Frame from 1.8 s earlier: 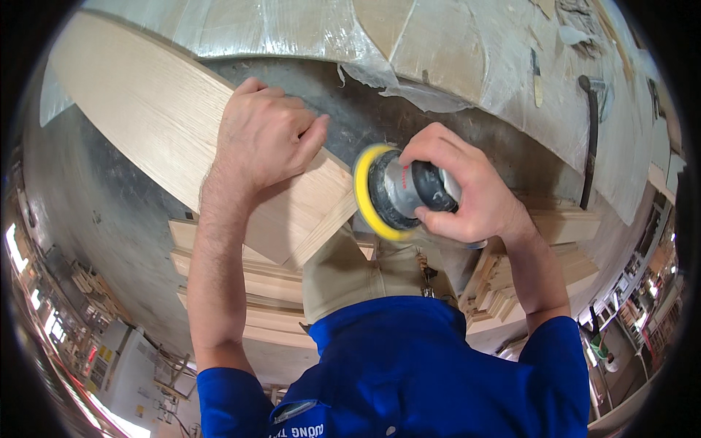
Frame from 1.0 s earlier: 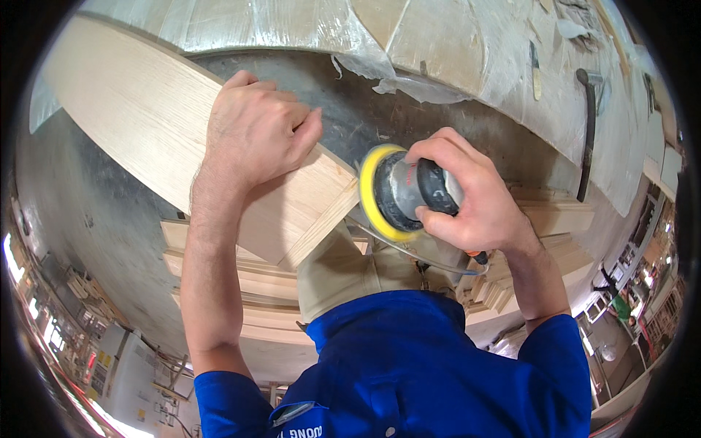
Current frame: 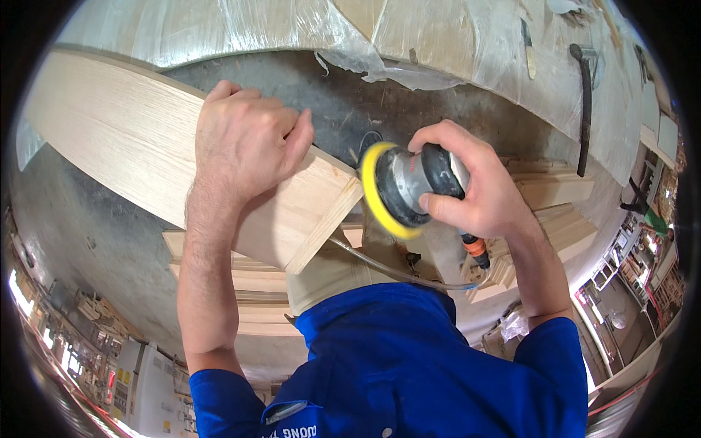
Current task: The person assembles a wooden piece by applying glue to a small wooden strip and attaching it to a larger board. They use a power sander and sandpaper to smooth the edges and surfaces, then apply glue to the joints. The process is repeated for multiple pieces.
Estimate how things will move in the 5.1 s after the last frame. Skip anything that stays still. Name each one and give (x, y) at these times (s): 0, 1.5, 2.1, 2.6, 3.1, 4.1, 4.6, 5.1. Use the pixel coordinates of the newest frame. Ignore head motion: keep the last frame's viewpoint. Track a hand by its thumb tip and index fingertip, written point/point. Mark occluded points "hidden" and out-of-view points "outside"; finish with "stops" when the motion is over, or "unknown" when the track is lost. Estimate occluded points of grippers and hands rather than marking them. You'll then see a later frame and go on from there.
long wooden board: (162, 148) (163, 148) (161, 149) (147, 145) (140, 145) (128, 139) (130, 81) (135, 62)
orbital sander with yellow pad: (407, 186) (402, 182) (401, 185) (408, 180) (409, 189) (515, 150) (602, 111) (599, 103)
left hand: (301, 114)/(276, 140) (303, 115)/(276, 142) (301, 116)/(275, 141) (301, 118)/(274, 143) (297, 119)/(271, 146) (295, 118)/(270, 146) (325, 13)/(282, 43) outside/(292, 10)
right hand: (432, 198)/(418, 150) (421, 188)/(408, 148) (420, 191)/(404, 153) (423, 182)/(411, 149) (426, 192)/(413, 155) (516, 177)/(552, 142) (611, 109)/(621, 109) (604, 86)/(612, 90)

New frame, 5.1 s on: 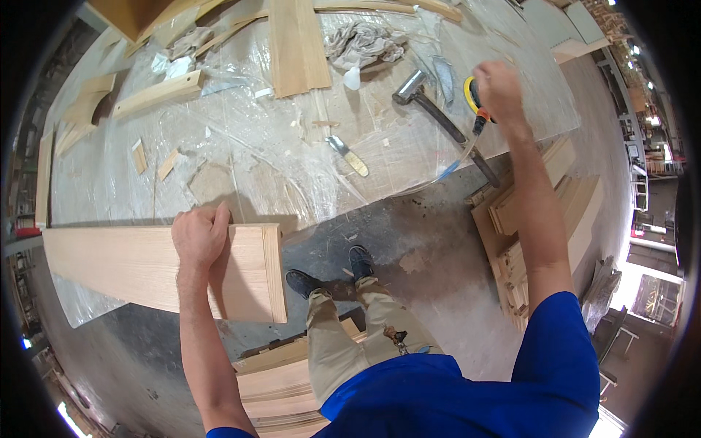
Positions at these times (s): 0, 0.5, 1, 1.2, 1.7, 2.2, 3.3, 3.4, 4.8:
long wooden board: (151, 267) (147, 261) (127, 248) (127, 248) (127, 248) (127, 248) (127, 248) (127, 248) (160, 293)
folded blue-grey sandpaper: (444, 79) (444, 79) (331, 332) (278, 341) (204, 281) (196, 294) (216, 289) (220, 289) (333, 291)
left hand: (224, 206)/(215, 227) (227, 208)/(223, 226) (230, 280)/(244, 255) (222, 361)/(261, 362) (180, 330)/(184, 315) (183, 349)/(175, 321) (171, 315)/(181, 303) (175, 312)/(179, 296) (253, 356)/(256, 344)
right hand: (468, 79)/(481, 70) (468, 107)/(473, 112) (338, 359)/(333, 352) (275, 371)/(256, 370) (184, 322)/(177, 309) (180, 339)/(186, 342) (213, 335)/(196, 297) (210, 343)/(176, 314) (330, 295)/(332, 287)

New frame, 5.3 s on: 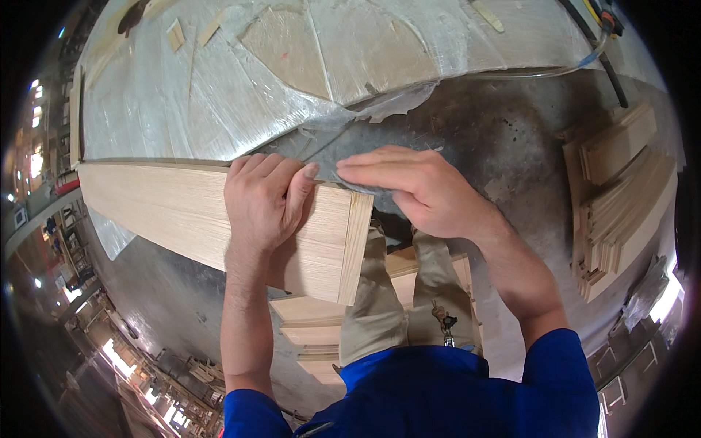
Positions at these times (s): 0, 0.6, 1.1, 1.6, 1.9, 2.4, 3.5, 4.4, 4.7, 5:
long wooden board: (203, 214) (204, 220) (204, 220) (198, 213) (197, 212) (198, 212) (207, 214) (216, 210) stops
folded blue-grey sandpaper: (356, 181) (387, 195) (408, 206) (369, 242) (353, 268) (354, 219) (363, 177) (386, 167) stops
left hand: (304, 162)/(298, 169) (303, 161)/(292, 192) (303, 156)/(290, 185) (300, 153)/(286, 187) (298, 153)/(284, 187) (299, 155)/(284, 185) (308, 157)/(295, 185) (309, 140)/(297, 171) stops
right hand: (392, 186)/(342, 173) (424, 210)/(393, 197) (425, 225)/(408, 200) (373, 246)/(387, 201) (354, 260)/(366, 221) (369, 203)/(370, 169) (360, 181)/(371, 164) (371, 176)/(387, 161) (370, 177)/(387, 153) (367, 174)/(391, 142)

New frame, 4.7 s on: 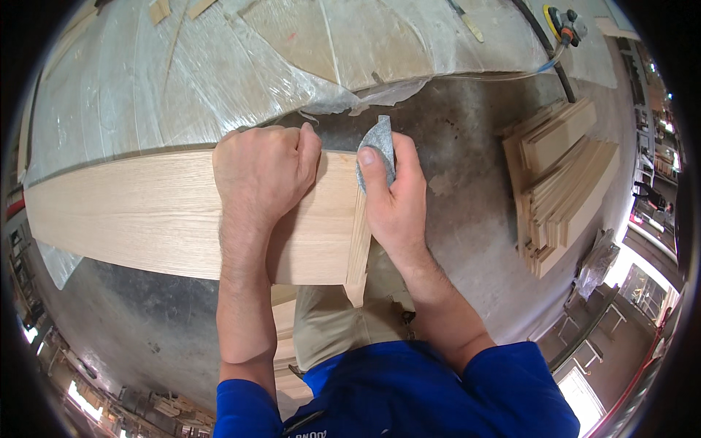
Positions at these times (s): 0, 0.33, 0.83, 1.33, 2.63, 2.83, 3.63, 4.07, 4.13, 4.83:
long wooden board: (177, 214) (176, 215) (178, 212) (182, 219) (165, 224) (162, 225) (155, 226) (171, 222) (169, 221) (166, 220)
folded blue-grey sandpaper: (377, 150) (377, 152) (379, 152) (382, 193) (362, 184) (367, 166) (355, 156) (380, 209) (386, 206) (338, 233)
left hand: (309, 126)/(288, 157) (306, 126)/(286, 159) (307, 126)/(287, 158) (314, 141)/(291, 171) (295, 165)/(281, 198) (291, 168)/(278, 199) (288, 166)/(276, 197) (363, 188)/(319, 197) (358, 176)/(317, 196) (341, 164)/(308, 183)
right hand: (368, 161)/(378, 140) (365, 158)/(383, 129) (371, 154)/(386, 122) (372, 189)/(384, 162) (353, 187)/(362, 183) (357, 163)/(359, 174) (348, 164)/(348, 164) (384, 207)/(374, 194) (388, 214)/(378, 203) (338, 232)/(335, 242)

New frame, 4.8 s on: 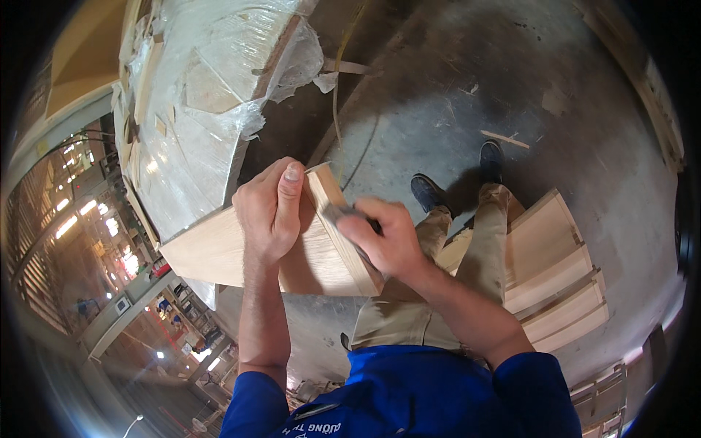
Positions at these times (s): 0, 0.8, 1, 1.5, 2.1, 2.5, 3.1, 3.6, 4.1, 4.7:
long wooden board: (232, 247) (231, 245) (231, 245) (241, 247) (242, 238) (243, 227) (247, 226) (247, 226) (250, 226) (264, 214)
folded blue-grey sandpaper: (345, 221) (332, 197) (326, 191) (344, 157) (351, 153) (439, 244) (429, 164) (451, 158) (446, 161) (432, 192)
left hand: (290, 162)/(297, 186) (289, 164)/(297, 188) (279, 163)/(302, 182) (266, 156)/(304, 166) (268, 123)/(299, 145) (262, 105)/(272, 110) (465, 313)/(430, 275) (502, 292)/(469, 243) (372, 247)/(375, 223) (356, 244)/(366, 231)
right hand: (333, 222)/(356, 230) (335, 191)/(317, 173) (334, 191)/(315, 172) (322, 129)/(341, 141) (334, 165)/(377, 170) (425, 243)/(448, 241) (412, 154)/(424, 151) (438, 148)/(445, 147) (429, 148)/(440, 146) (424, 191)/(425, 181)

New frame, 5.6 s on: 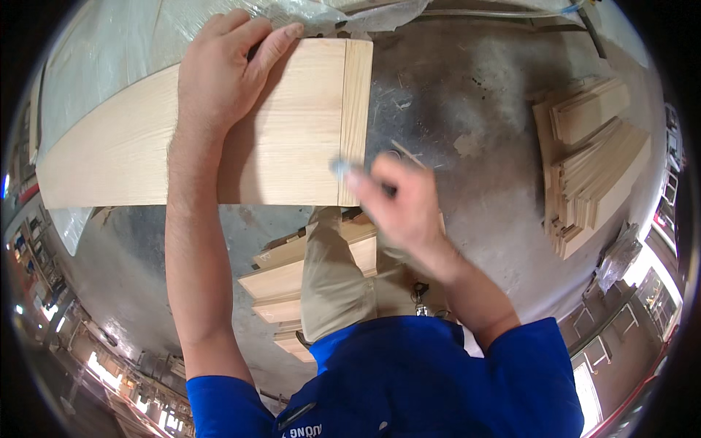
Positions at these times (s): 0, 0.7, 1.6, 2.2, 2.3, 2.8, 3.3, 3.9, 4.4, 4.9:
long wooden board: (186, 134) (184, 126) (184, 126) (183, 128) (182, 128) (179, 130) (197, 124) (161, 130) hidden hidden
folded blue-grey sandpaper: (350, 177) (356, 186) (360, 163) (374, 240) (400, 226) (395, 172) (413, 178) (461, 199) (578, 137) (460, 7)
left hand: (295, 36)/(269, 38) (299, 29)/(275, 33) (301, 30)/(273, 35) (301, 28)/(279, 31) (299, 29)/(277, 33) (295, 32)/(282, 27) (383, 301)/(405, 278) (298, 147)/(314, 112) (192, 84)/outside outside
right hand: (352, 176)/(378, 195) (349, 179)/(382, 202) (353, 152)/(388, 181) (367, 234)/(393, 246) (390, 218)/(406, 231) (392, 171)/(387, 167) (416, 168)/(414, 162) (463, 192)/(459, 185) (583, 124)/(576, 112) (465, 3)/outside

